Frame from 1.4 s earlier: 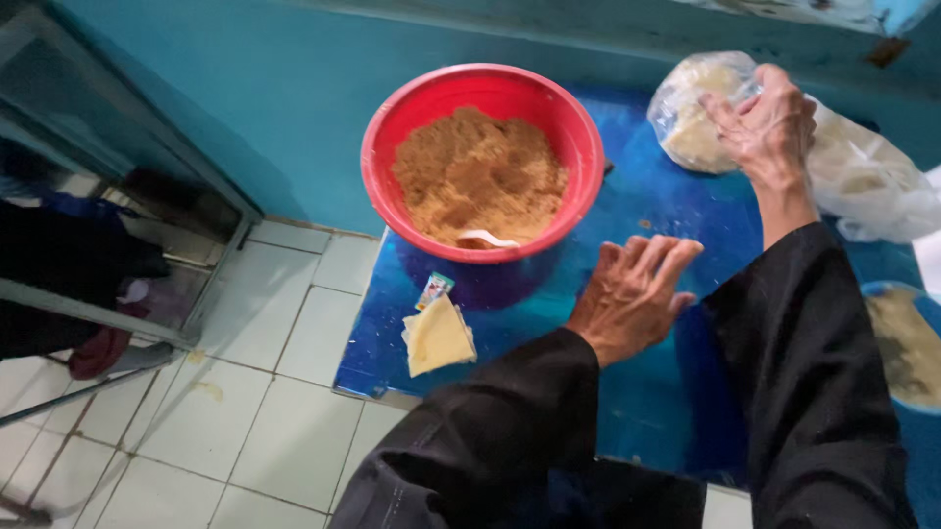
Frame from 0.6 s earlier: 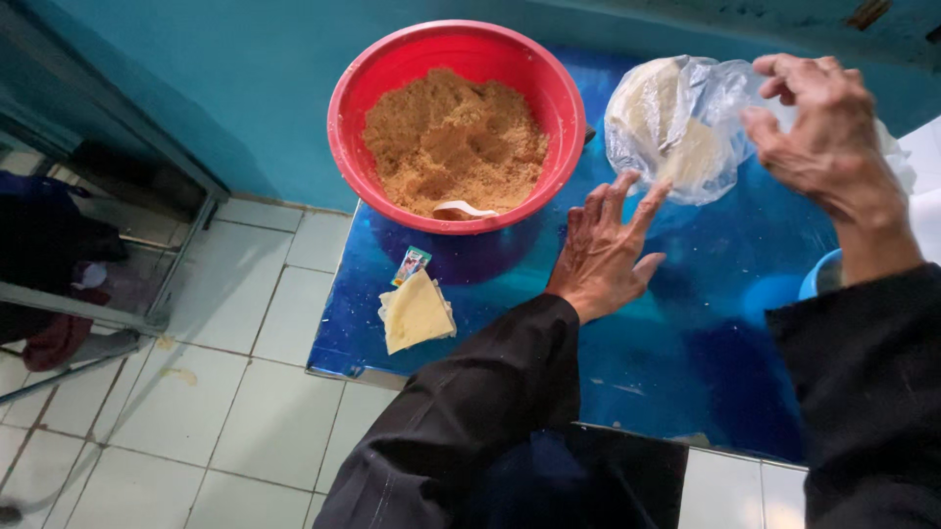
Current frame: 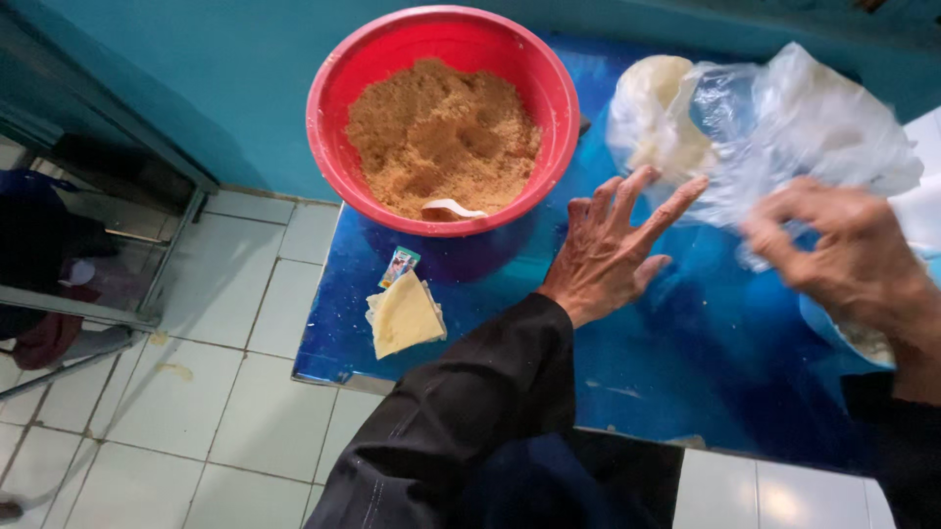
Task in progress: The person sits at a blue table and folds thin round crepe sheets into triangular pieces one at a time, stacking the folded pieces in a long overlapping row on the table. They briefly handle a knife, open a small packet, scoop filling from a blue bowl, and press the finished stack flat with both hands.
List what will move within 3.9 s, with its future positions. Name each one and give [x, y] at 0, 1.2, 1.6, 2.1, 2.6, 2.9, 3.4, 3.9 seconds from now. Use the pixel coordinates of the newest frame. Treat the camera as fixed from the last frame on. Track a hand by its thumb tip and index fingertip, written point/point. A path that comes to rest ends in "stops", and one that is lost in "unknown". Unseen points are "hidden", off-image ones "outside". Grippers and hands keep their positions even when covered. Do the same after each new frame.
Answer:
clear plastic bag of crepe sheets: [691, 132] [692, 135] [691, 140] [698, 146] [715, 160] [736, 157] [734, 190] [729, 133]
thick stack of crepe sheets: [679, 150] [648, 168] [640, 175] [640, 178] [660, 178] [745, 197] [789, 392] [740, 398]
left hand: [658, 263]/[695, 188] [652, 238]/[615, 164] [654, 245]/[619, 162] [657, 245]/[620, 165] [663, 246]/[627, 160] [666, 249]/[639, 160] [670, 242]/[674, 218] [756, 113]/[741, 64]
right hand: [743, 225]/[747, 221] [661, 146]/[669, 120] [632, 149]/[634, 141] [665, 112]/[642, 115] [660, 148]/[694, 97] [746, 158]/[735, 130] [808, 391]/[823, 369] [735, 390]/[748, 361]

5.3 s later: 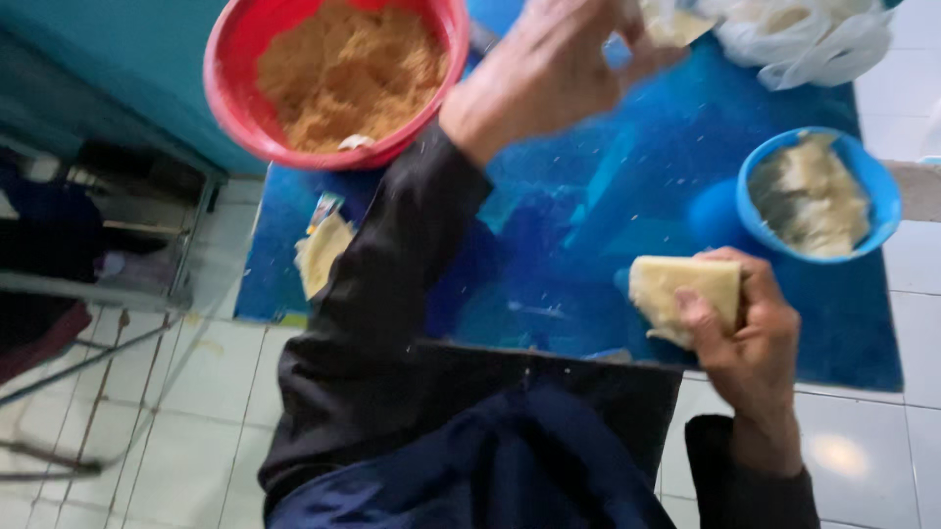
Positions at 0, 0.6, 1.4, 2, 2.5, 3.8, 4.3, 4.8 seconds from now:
thick stack of crepe sheets: [684, 297] [566, 345] [399, 370] [384, 339] [399, 276] [385, 294] stops
thin stack of crepe sheets: [322, 253] [322, 253] [333, 246] [455, 255] [548, 319] [564, 480] [560, 495] [560, 485]
right hand: [683, 292]/[703, 263] [551, 360]/[571, 309] [393, 252]/[380, 240] [503, 241]/[490, 226] [607, 319]/[580, 291] [621, 480]/[608, 454] [590, 499]/[604, 477] [646, 495]/[646, 483]

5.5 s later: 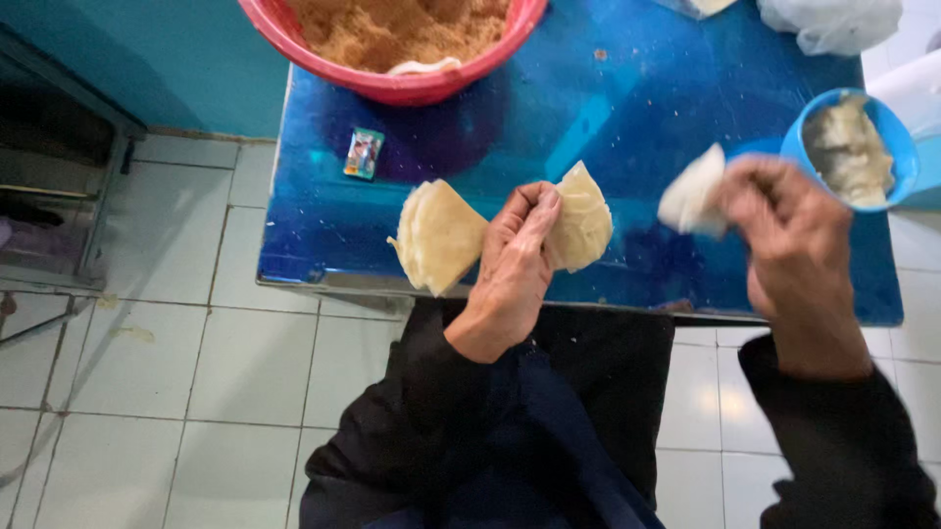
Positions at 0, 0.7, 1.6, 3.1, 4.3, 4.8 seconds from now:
thin stack of crepe sheets: [579, 219] [574, 202] [604, 217] [598, 213] [595, 215] [590, 212]
crinkled triangular crepe sheet: [694, 194] [635, 115] stops
triangular crepe sheet: hidden hidden hidden [688, 214] [651, 132] [641, 146]
left hand: [548, 192]/[561, 200] [543, 185]/[556, 181] [591, 211]/[608, 185] [597, 212]/[591, 171] [593, 212]/[582, 171] [590, 212]/[575, 165]
right hand: [731, 188]/[723, 177] [666, 143]/[654, 126] [611, 220]/[631, 199] [723, 229]/[699, 207] [690, 149]/[694, 138] [659, 157]/[681, 133]

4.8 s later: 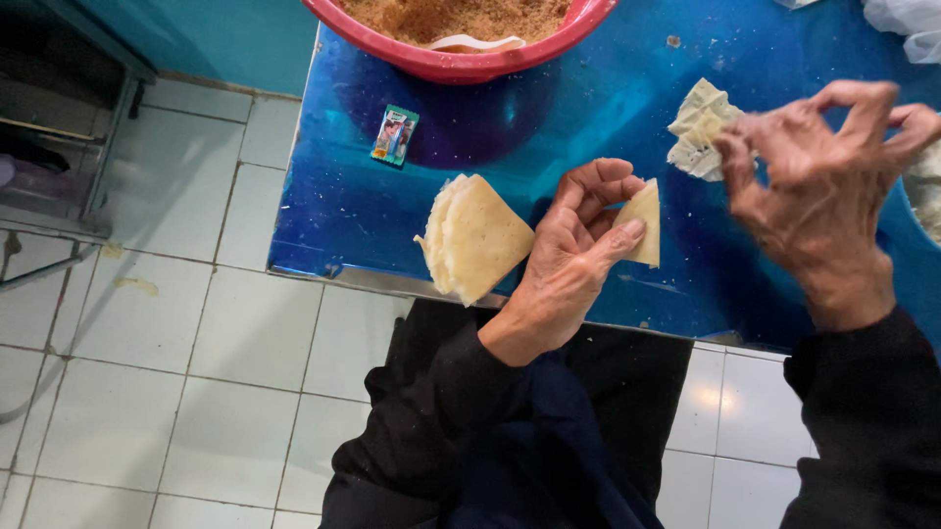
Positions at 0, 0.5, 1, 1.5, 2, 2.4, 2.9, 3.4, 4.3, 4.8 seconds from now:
thin stack of crepe sheets: [640, 223] [639, 227] [649, 229] [680, 245] [663, 312] [651, 335] [661, 365] [652, 384] [579, 360] [578, 355]
triangular crepe sheet: hidden hidden hidden hidden hidden hidden hidden [680, 383] [820, 287] [705, 142]
left hand: [641, 225]/[628, 168] [641, 226]/[626, 167] [637, 225]/[630, 170] [670, 250]/[650, 171] [658, 342]/[667, 326] [645, 366]/[650, 353] [652, 387]/[650, 368] [628, 375]/[635, 371] [559, 347]/[570, 342] [565, 354]/[574, 346]
right hand: [720, 164]/[750, 140] [727, 138]/[737, 128] [697, 204]/[691, 164] [735, 244]/[727, 236] [675, 361]/[687, 356] [652, 374]/[671, 359] [661, 380]/[671, 365] [690, 400]/[672, 378] [834, 300]/[826, 280] [728, 161]/[742, 170]

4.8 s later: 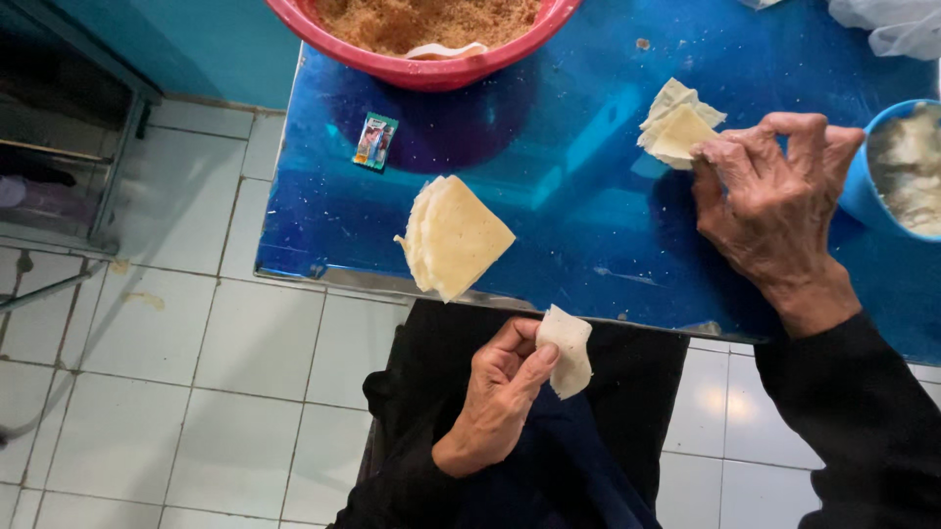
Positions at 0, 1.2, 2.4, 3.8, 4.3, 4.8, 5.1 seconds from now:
thin stack of crepe sheets: [565, 350] [649, 344] [645, 412] [735, 104] [688, 151] stops
triangular crepe sheet: [681, 138] [673, 164] [673, 164] [673, 164] [673, 164] [673, 164] hidden
left hand: [552, 348]/[561, 341] [626, 388]/[638, 342] [617, 390]/[626, 357] [608, 406]/[610, 383] [596, 400]/[596, 378] [579, 399]/[579, 378] [568, 399]/[567, 377]
right hand: [705, 157]/[719, 164] [640, 357]/[655, 322] [645, 414]/[658, 394] [749, 135]/[755, 132] [696, 182]/[701, 169] [684, 188]/[704, 179] [713, 159]/[710, 147]

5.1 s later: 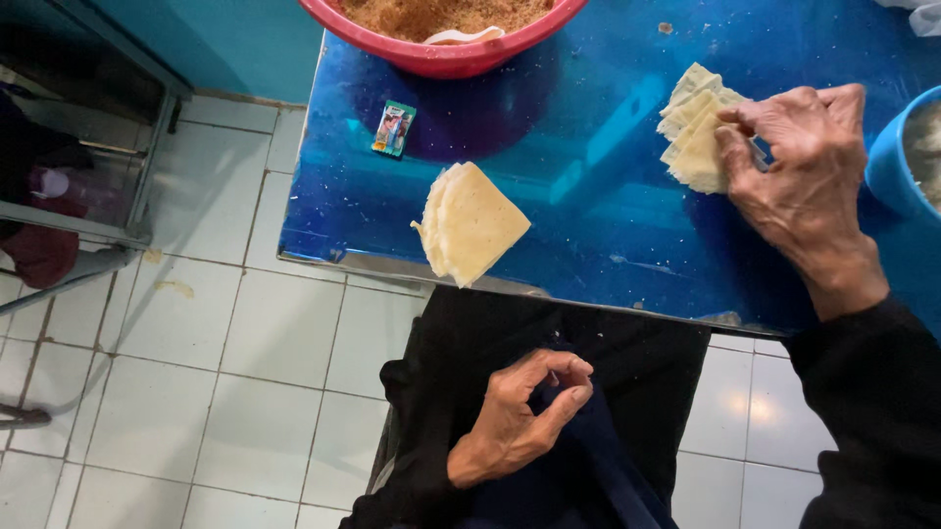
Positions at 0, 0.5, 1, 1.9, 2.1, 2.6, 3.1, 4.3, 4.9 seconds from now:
thick stack of crepe sheets: [470, 222] [470, 222] [470, 222] [470, 222] [485, 205] [463, 215] [453, 212] stops
small stack of crepe sheets: hidden hidden hidden hidden hidden hidden [576, 160] [631, 357] [640, 368]
left hand: [584, 390]/[583, 368] [579, 388]/[577, 367] [578, 389]/[576, 366] [461, 310]/[401, 269] [487, 288]/[426, 229] [493, 280]/[444, 223] [500, 274]/[465, 226] [608, 388]/[617, 307] [631, 397]/[629, 326]
right hand: [739, 149]/[736, 136] [739, 159]/[743, 147] [752, 158]/[753, 137] [514, 244]/[498, 167] [508, 219]/[518, 163] [517, 257]/[494, 222] [606, 171]/[598, 157] [626, 402]/[648, 386] [647, 402]/[661, 389]

